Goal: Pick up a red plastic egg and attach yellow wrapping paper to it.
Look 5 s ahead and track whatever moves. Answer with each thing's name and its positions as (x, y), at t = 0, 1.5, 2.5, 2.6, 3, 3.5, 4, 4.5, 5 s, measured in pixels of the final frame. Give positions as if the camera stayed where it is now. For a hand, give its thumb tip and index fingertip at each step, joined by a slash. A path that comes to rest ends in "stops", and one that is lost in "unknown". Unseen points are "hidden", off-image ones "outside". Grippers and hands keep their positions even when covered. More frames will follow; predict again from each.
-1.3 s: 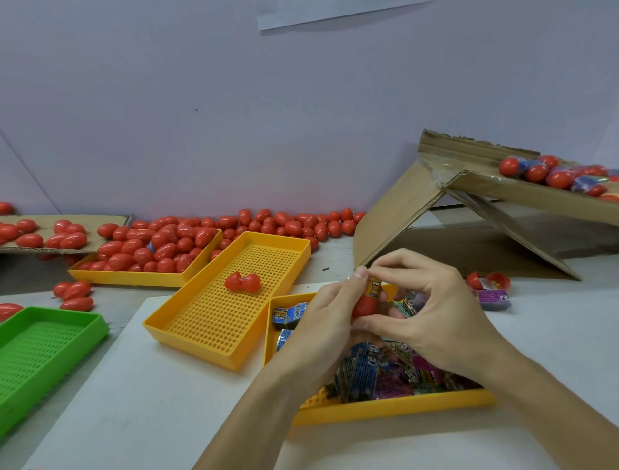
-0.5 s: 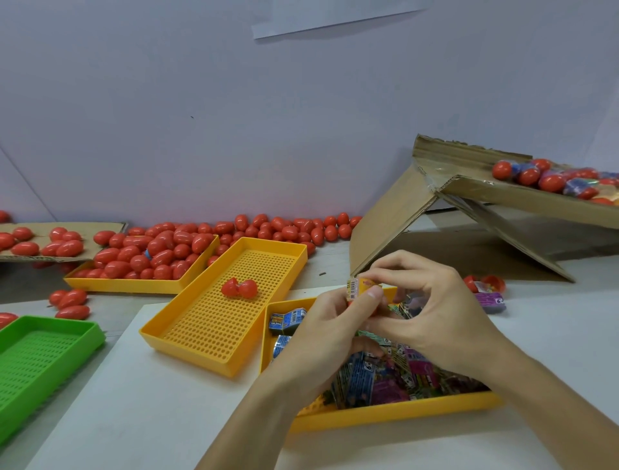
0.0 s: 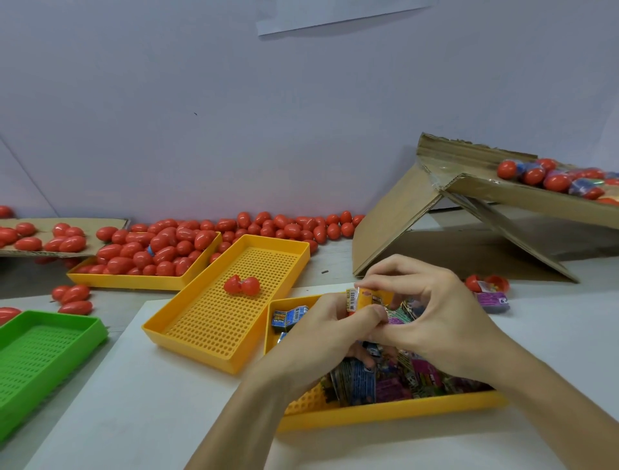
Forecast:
red plastic egg: (371, 302) (371, 282) (363, 292) (364, 290) (362, 294) (370, 287) (365, 290) (374, 282) (373, 282)
yellow wrapper sleeve: (368, 298) (383, 296) (360, 298) (360, 294) (358, 299) (370, 288) (369, 284) stops
left hand: (386, 302)/(400, 321) (382, 277)/(407, 297) (383, 283)/(385, 307) (383, 282)/(390, 298) (381, 288)/(392, 305) (354, 269)/(390, 289) (349, 266)/(385, 283) (352, 267)/(396, 275) (353, 274)/(401, 294)
right hand: (361, 329)/(349, 293) (364, 316)/(355, 278) (363, 315)/(354, 280) (360, 315)/(355, 277) (360, 321)/(352, 288) (360, 313)/(358, 269) (360, 313)/(358, 268) (365, 307)/(361, 265) (368, 304)/(365, 262)

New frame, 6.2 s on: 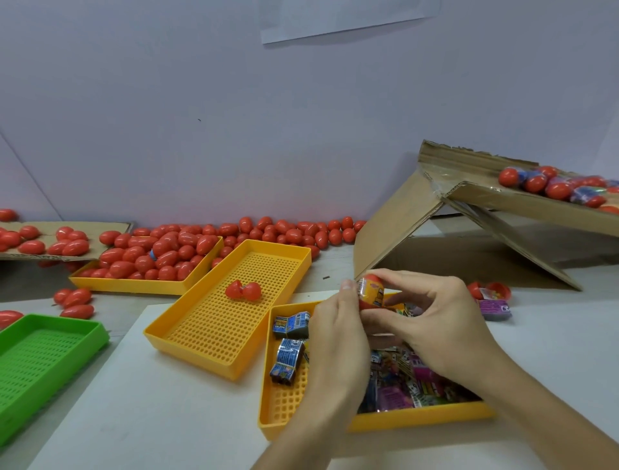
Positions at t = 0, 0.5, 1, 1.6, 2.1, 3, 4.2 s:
red plastic egg: (370, 292) (385, 280) (381, 283) (395, 269) (388, 278) (377, 288) (361, 284)
yellow wrapper sleeve: (370, 292) (385, 273) (381, 277) (397, 262) (388, 271) (380, 294) (361, 278)
left hand: (346, 278)/(386, 305) (375, 280)/(379, 274) (368, 287)/(365, 289) (366, 288)/(367, 294) (374, 281)/(378, 274) (374, 280)/(396, 305) (347, 276)/(379, 276)
right hand: (368, 317)/(361, 272) (386, 300)/(375, 260) (379, 306)/(372, 265) (398, 289)/(393, 250) (393, 301)/(380, 258) (375, 310)/(365, 268) (366, 297)/(367, 272)

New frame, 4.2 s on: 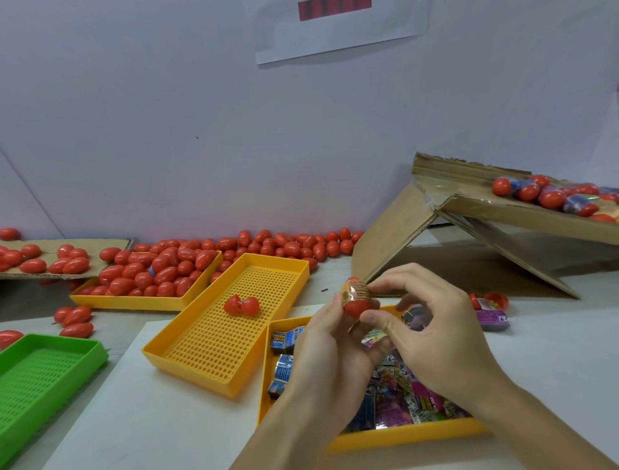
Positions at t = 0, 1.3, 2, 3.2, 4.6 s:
red plastic egg: (356, 298) (358, 294) (359, 294) (376, 306) (377, 303)
yellow wrapper sleeve: (356, 293) (367, 297) (367, 298) (378, 301) (378, 308)
left hand: (343, 291)/(375, 290) (361, 295)/(374, 275) (360, 293)/(369, 272) (362, 308)/(362, 306) (371, 296)/(389, 301)
right hand: (360, 313)/(362, 287) (375, 306)/(366, 283) (381, 308)/(364, 287) (369, 327)/(366, 278) (369, 325)/(356, 279)

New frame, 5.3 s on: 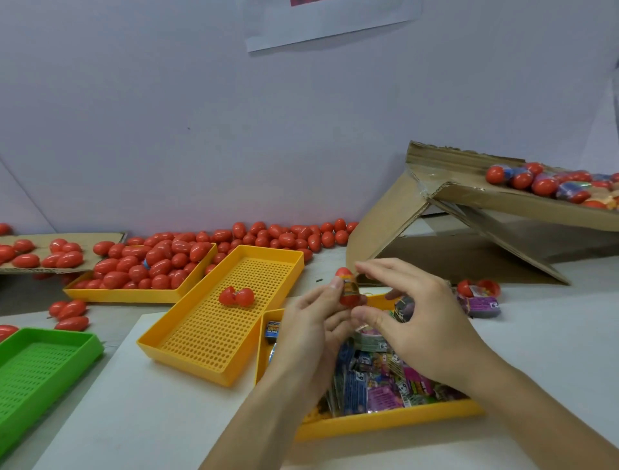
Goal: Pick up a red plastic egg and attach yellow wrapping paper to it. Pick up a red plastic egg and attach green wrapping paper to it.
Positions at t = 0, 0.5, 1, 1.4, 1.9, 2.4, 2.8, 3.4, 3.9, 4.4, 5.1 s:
red plastic egg: (347, 287) (429, 158) (483, 170) stops
yellow wrapper sleeve: (349, 288) (419, 228) (491, 167) stops
red plastic egg: (341, 237) (341, 237) (341, 237) (343, 233) (331, 218) (334, 275) (342, 288) (306, 287) (304, 289) (307, 288) (308, 306)
green wrapper sleeve: hidden hidden hidden hidden hidden hidden hidden hidden hidden (364, 313) (344, 294)
left hand: (344, 282)/(357, 285) (437, 139)/(420, 157) (319, 233)/(321, 238) (340, 241)/(342, 227) (336, 219)/(327, 218) (330, 260)/(342, 260) (353, 291)/(349, 276) (298, 275)/(332, 285) (303, 274)/(325, 285) (314, 274)/(324, 277) (349, 295)/(346, 306)
right hand: (352, 309)/(350, 262) (358, 295)/(356, 257) (358, 305)/(342, 289) (360, 309)/(342, 300) (375, 310)/(359, 310) (356, 304)/(360, 287) (363, 291)/(355, 274) (352, 327)/(350, 328) (349, 335)/(351, 339) (365, 313)/(363, 312) (371, 298)/(351, 286)

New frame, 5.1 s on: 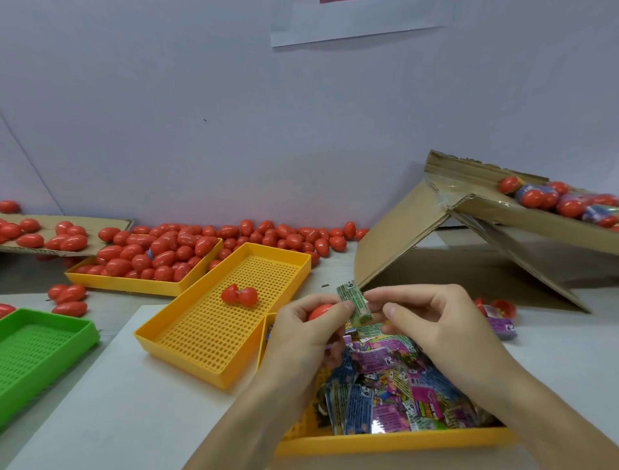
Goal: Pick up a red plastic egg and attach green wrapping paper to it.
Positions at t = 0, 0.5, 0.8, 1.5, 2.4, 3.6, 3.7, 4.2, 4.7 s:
red plastic egg: (323, 314) (328, 317) (326, 317) (332, 334) (325, 328) (315, 315) (315, 315) (314, 313) (322, 322)
green wrapper sleeve: (354, 302) (370, 306) (367, 308) (367, 308) (352, 296) (352, 296) (352, 295) (351, 292) (360, 301)
left hand: (360, 304)/(356, 315) (372, 310)/(363, 320) (361, 309)/(364, 306) (365, 309)/(357, 327) (352, 296)/(341, 322) (351, 299)/(355, 312) (352, 299)/(356, 311) (355, 303)/(357, 309) (359, 304)/(364, 312)
right hand: (382, 309)/(363, 295) (383, 303)/(370, 304) (366, 308)/(364, 315) (370, 306)/(349, 309) (360, 318)/(362, 294) (368, 300)/(371, 299) (367, 302)/(369, 295) (362, 309)/(360, 305) (364, 317)/(356, 317)

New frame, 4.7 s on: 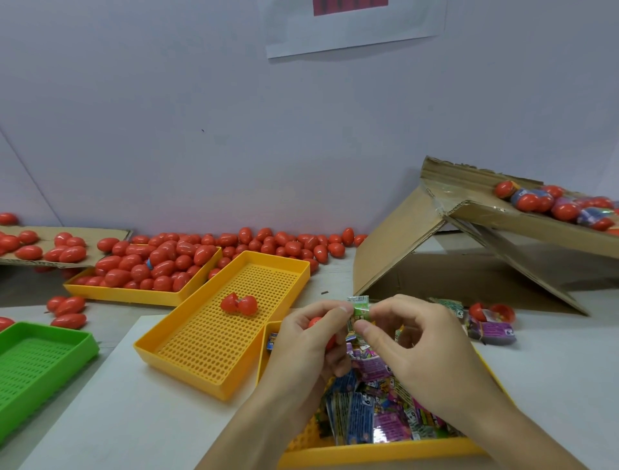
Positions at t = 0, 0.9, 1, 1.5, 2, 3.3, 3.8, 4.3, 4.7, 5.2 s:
red plastic egg: (321, 330) (345, 310) (347, 317) (354, 309) (354, 312) (359, 325) (359, 320) stops
green wrapper sleeve: (359, 309) (391, 290) (388, 291) (382, 292) (369, 297) (372, 310) (377, 307) stops
left hand: (358, 312)/(363, 320) (356, 315)/(364, 308) (355, 307)/(368, 305) (362, 314)/(357, 299) (363, 310)/(366, 301) (375, 323)/(364, 309) (378, 322)/(367, 310) (379, 325)/(370, 308) (379, 324)/(370, 307) (380, 326)/(375, 302)
right hand: (363, 326)/(355, 325) (402, 286)/(389, 301) (400, 287)/(388, 302) (389, 291)/(381, 294) (380, 301)/(372, 300) (375, 310)/(367, 297) (378, 308)/(369, 294) (377, 308)/(368, 293) (375, 311)/(366, 295) (372, 313)/(366, 288)

